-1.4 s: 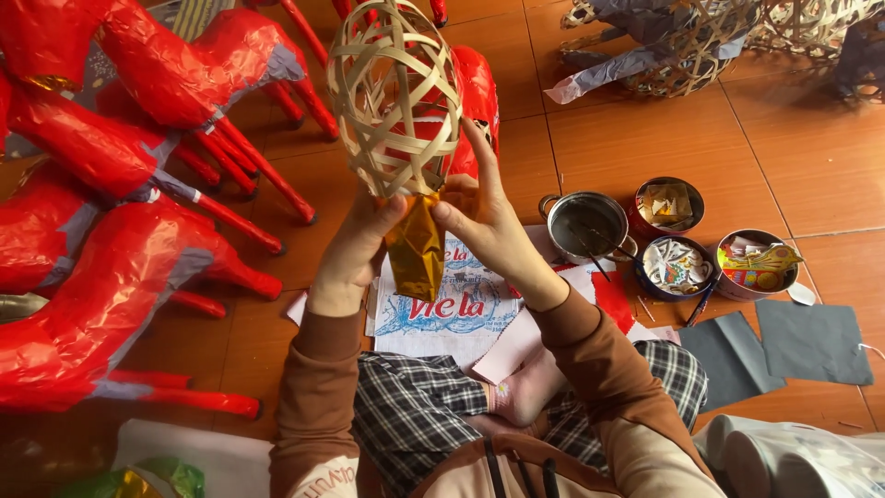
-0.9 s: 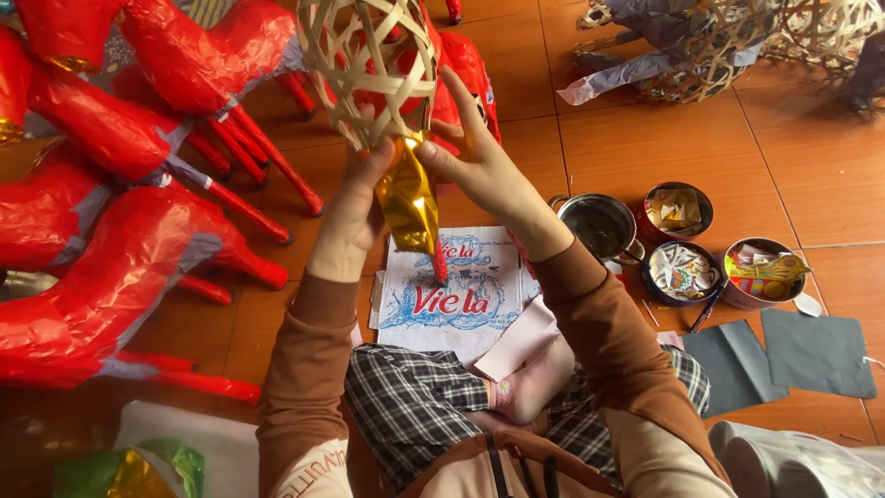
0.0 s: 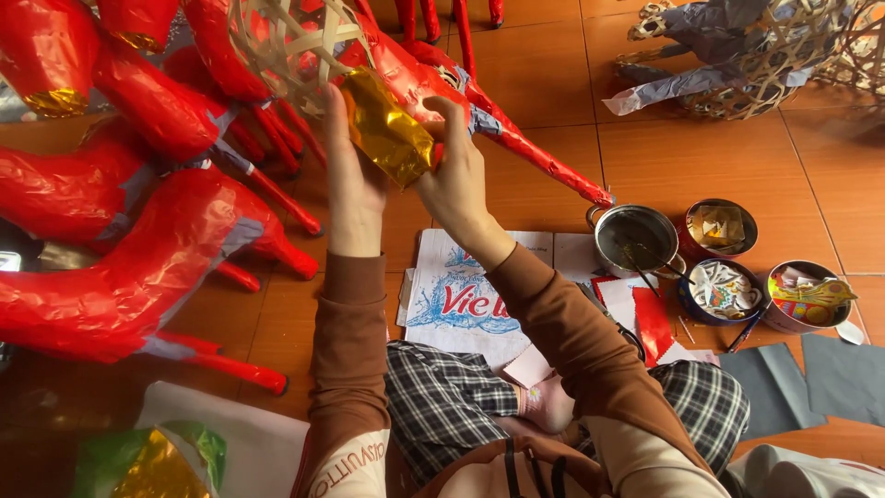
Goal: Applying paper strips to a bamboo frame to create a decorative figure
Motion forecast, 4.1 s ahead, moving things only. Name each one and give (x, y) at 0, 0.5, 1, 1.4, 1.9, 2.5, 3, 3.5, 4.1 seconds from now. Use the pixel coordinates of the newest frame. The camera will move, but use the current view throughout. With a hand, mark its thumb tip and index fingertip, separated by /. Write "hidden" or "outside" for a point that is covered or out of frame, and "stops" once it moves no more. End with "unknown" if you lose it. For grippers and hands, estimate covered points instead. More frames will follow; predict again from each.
red paper horse with woven bamboo head: (339, 55) (336, 79) (329, 133) (349, 213) (343, 222) (349, 226) (356, 225) (365, 221) (376, 214)
gold foil paper: (386, 127) (405, 155) (403, 185) (425, 258) (425, 267) (426, 271) (431, 266) (442, 265) (451, 260)
left hand: (325, 89)/(382, 87) (354, 106)/(361, 97) (337, 149)/(334, 147) (363, 251)/(369, 230) (373, 269)/(377, 243) (371, 282)/(388, 248) (391, 272)/(390, 245) (399, 283)/(413, 245) (411, 281)/(432, 242)
right hand: (403, 153)/(425, 107) (421, 176)/(437, 117) (448, 194)/(451, 156) (474, 261)/(511, 204) (441, 307)/(419, 296) (437, 293)/(440, 282) (443, 273)/(451, 268) (449, 336)/(443, 323) (499, 297)/(472, 304)

